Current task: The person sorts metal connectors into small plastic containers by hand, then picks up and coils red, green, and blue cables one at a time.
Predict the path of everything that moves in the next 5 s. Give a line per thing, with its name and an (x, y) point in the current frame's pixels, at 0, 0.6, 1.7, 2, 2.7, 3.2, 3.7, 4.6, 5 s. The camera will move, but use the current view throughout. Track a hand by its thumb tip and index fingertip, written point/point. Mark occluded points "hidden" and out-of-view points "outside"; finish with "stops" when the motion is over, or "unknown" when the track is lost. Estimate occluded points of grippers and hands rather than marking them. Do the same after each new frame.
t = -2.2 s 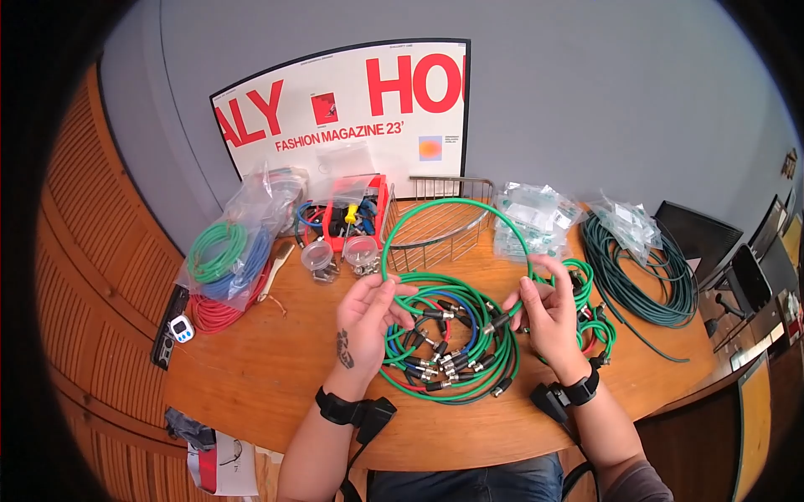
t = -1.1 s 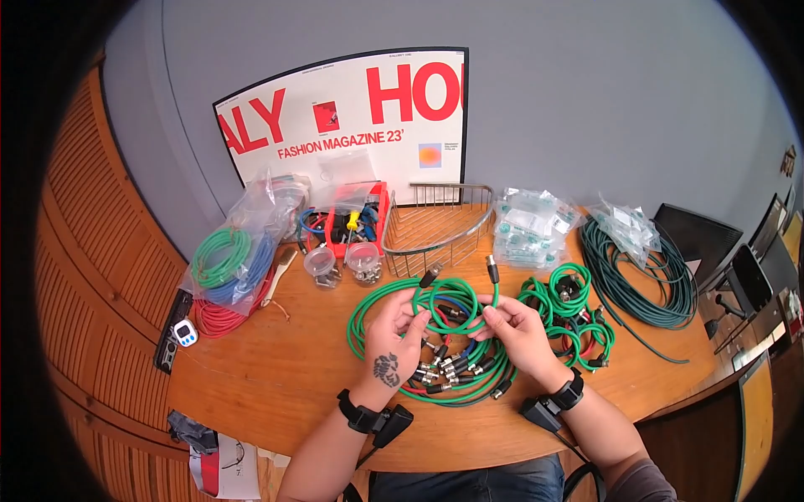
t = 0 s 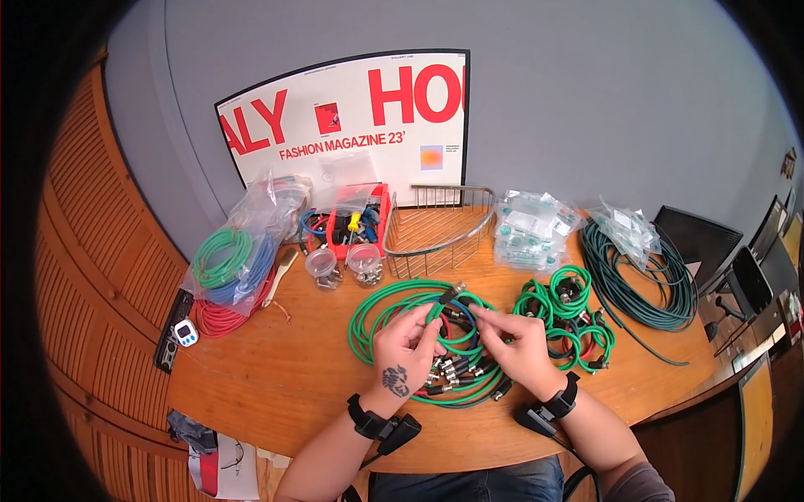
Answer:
short green cable with metal connectors: (455, 319) (457, 316) (473, 331) (475, 330) (479, 339) (480, 340) (474, 348) (467, 356) (457, 349)
left hand: (436, 325)/(429, 302) (432, 319)/(436, 301) (449, 332)/(451, 313) (444, 328)/(442, 312) (462, 344)/(461, 327) (463, 342)/(461, 322) (461, 346)/(466, 324) (442, 322)/(453, 321) (431, 318)/(445, 320)
right hand: (480, 329)/(476, 303) (472, 351)/(476, 288) (485, 321)/(469, 307) (497, 312)/(481, 307) (508, 311)/(470, 305) (486, 327)/(489, 310) (480, 332)/(479, 321) (476, 336)/(474, 328) (477, 333)/(474, 325)

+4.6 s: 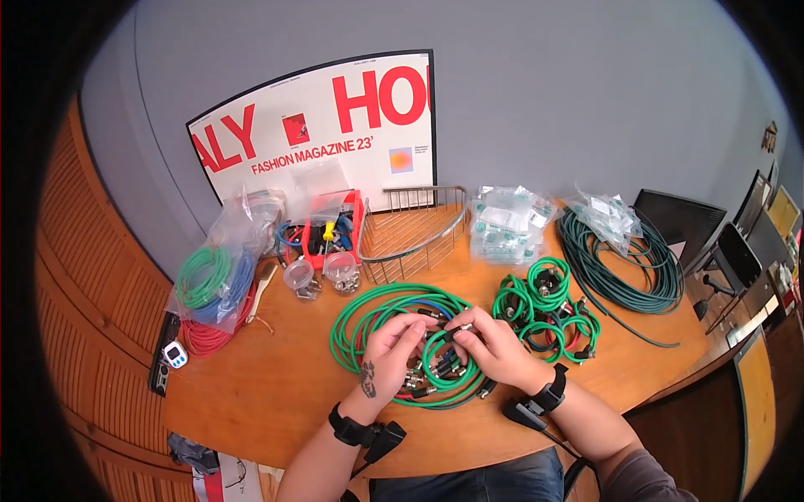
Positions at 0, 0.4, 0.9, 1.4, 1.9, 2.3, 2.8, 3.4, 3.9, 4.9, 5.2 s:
short green cable with metal connectors: (448, 356) (438, 350) (460, 344) (589, 319) (578, 330) stops
green cable with metal connectors: (406, 336) (406, 336) (406, 336) (406, 336) (406, 336) (406, 330) (413, 279) (425, 267) (403, 304) (394, 310) (406, 309)
left hand: (419, 325)/(430, 323) (408, 322)/(422, 323) (411, 317)/(422, 316) (411, 327)/(421, 322) (363, 303)/(371, 296) (348, 313)/(341, 302) (339, 312)/(328, 311) (356, 305)/(412, 329) (365, 309)/(368, 279) (386, 321)/(386, 306) (393, 313)/(392, 284)
right hand: (454, 336)/(451, 328) (454, 334)/(450, 326) (477, 331)/(475, 318) (600, 297)/(595, 294) (555, 278)/(549, 279) (460, 328)/(458, 309) (493, 298)/(481, 296) (494, 286)/(487, 280) (468, 326)/(448, 298) (445, 337)/(447, 341) (442, 350)/(429, 339)

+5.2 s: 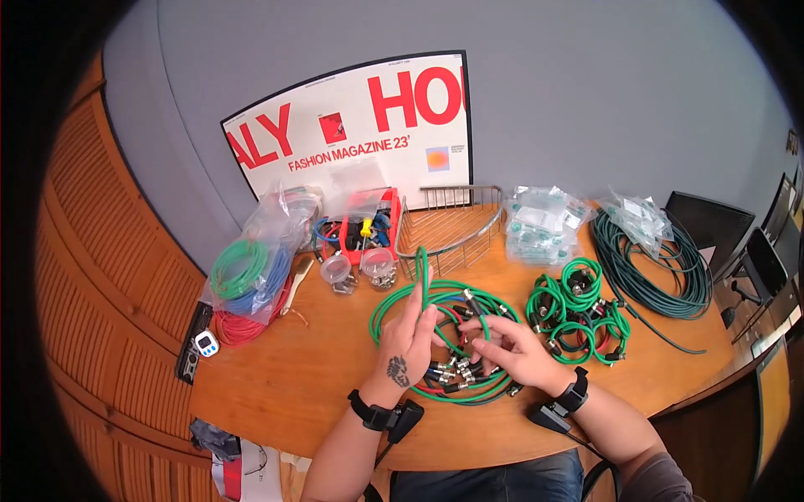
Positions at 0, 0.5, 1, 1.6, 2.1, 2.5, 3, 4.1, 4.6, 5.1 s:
green cable with metal connectors: (442, 305) (467, 304) (463, 315) (457, 322) (473, 334) (473, 336) (477, 339) (451, 335) (478, 336) (472, 330)
left hand: (430, 308)/(430, 280) (421, 306)/(424, 299) (428, 311)/(421, 289) (410, 298)/(410, 285) (443, 318)/(453, 316) (458, 330)/(463, 324) (467, 340)/(468, 330) (457, 324)/(458, 317) (462, 329)/(465, 319) (449, 321)/(453, 310)
right hand: (476, 346)/(464, 335) (486, 340)/(471, 340) (486, 332)/(475, 322) (500, 312)/(489, 299) (492, 317)/(485, 304) (485, 322)/(480, 313) (483, 328)/(479, 321) (484, 337)/(476, 320) (481, 339)/(476, 326) (482, 336)/(481, 320)

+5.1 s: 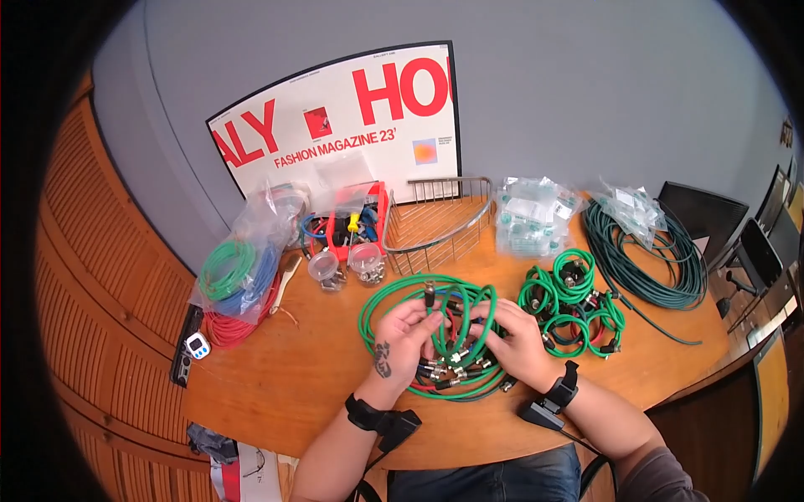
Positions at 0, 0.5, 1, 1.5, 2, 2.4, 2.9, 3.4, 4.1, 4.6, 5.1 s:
green cable with metal connectors: (462, 325) (472, 328) (486, 319) (466, 326) (442, 328) (448, 320) (460, 321) (454, 317) (437, 316) (447, 321) (451, 318)
left hand: (438, 316)/(442, 305) (446, 321)/(449, 312) (459, 328)/(458, 322) (439, 315)/(437, 313) (440, 319)/(444, 311) (433, 312)/(435, 308) (438, 316)/(440, 304) (423, 309)/(423, 294) (417, 303)/(420, 299) (431, 311)/(426, 303) (431, 308)/(436, 309)
right hand: (473, 331)/(471, 315) (474, 337)/(471, 322) (470, 336)/(464, 314) (472, 343)/(456, 322) (463, 350)/(456, 331) (465, 346)/(462, 330) (474, 329)/(470, 323) (483, 313)/(471, 323) (464, 349)/(461, 333) (465, 346)/(467, 333) (473, 344)/(461, 328)

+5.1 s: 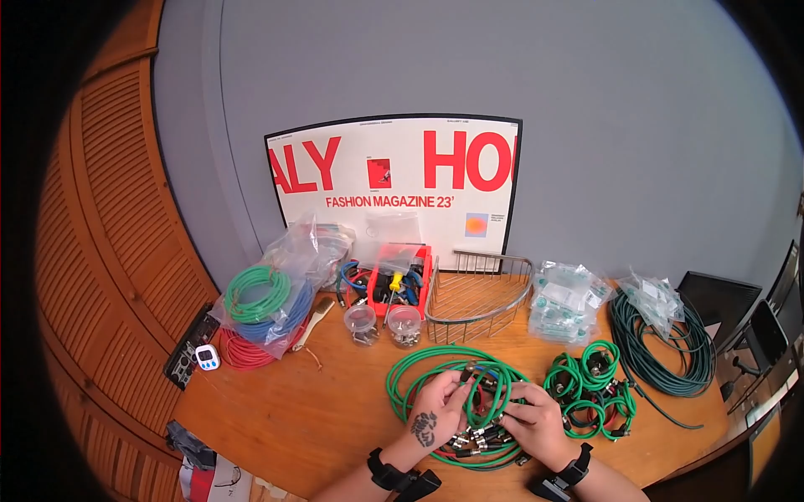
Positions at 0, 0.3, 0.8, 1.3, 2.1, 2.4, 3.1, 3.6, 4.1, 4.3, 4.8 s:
green cable with metal connectors: (486, 394) (485, 392) (481, 393) (513, 383) (492, 388) (488, 376) (482, 382) (484, 393) stops
left hand: (469, 382)/(472, 383) (468, 385)/(476, 381) (480, 395)/(489, 391) (487, 400)/(501, 393) (467, 376)/(469, 373) (466, 380)/(467, 363) (462, 377)/(461, 363) (467, 383)/(469, 367) stops
right hand: (502, 419)/(495, 405) (509, 412)/(501, 399) (504, 423)/(495, 411) (542, 388)/(538, 372) (516, 394)/(507, 385) (512, 399)/(501, 388) (500, 409)/(495, 401) (504, 406)/(492, 403) stops

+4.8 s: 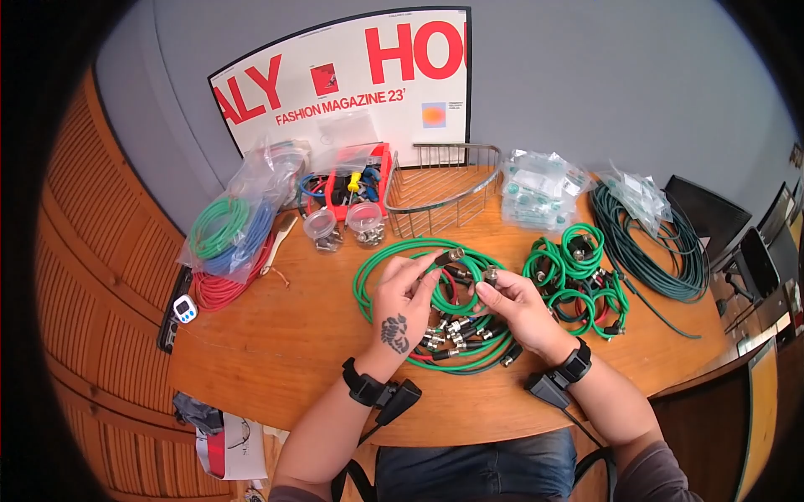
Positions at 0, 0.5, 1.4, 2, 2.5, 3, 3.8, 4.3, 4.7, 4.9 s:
left hand: (436, 275)/(438, 253) (442, 282)/(442, 265) (444, 280)/(448, 271) (452, 289)/(449, 268) (438, 282)/(437, 265) (441, 282)/(438, 266) (445, 288)/(441, 275) (435, 275)/(434, 264) (442, 278)/(439, 261) (449, 283)/(447, 266)
right hand: (479, 288)/(467, 287) (479, 284)/(459, 281) (482, 286)/(477, 246) (479, 291)/(471, 254) (489, 279)/(479, 246) (488, 273)/(484, 249) (479, 287)/(474, 274) (468, 303)/(469, 251) (473, 294)/(472, 251) (473, 288)/(473, 250)

